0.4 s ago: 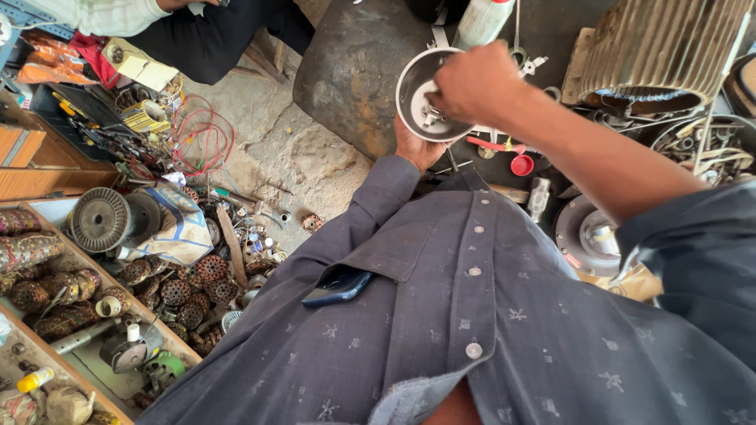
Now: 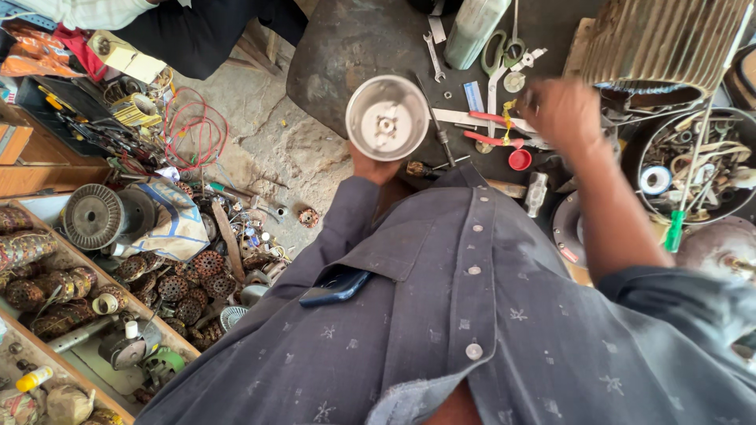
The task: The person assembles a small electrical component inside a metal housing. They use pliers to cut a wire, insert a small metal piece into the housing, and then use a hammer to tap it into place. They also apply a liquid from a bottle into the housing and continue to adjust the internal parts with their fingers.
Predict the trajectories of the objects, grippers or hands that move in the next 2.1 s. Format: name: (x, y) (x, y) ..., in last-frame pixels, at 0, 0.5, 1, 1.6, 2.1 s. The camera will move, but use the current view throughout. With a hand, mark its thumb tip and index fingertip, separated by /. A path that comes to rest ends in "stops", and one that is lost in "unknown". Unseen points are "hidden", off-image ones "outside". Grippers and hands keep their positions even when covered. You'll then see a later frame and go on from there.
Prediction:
round steel mixer jar: (386, 117) (373, 152) (404, 139) (443, 146) (446, 166)
dark grey rag: hidden (591, 127) (622, 167) stops
left hand: (362, 114)/(389, 102) (344, 141)/(375, 134) (378, 119)/(407, 118) (408, 127)/(406, 117) (447, 160)/(459, 141)
right hand: (517, 103)/(532, 104) (546, 150)/(577, 117) (537, 137)/(559, 124) (461, 148)/(470, 124) (462, 168)/(468, 142)

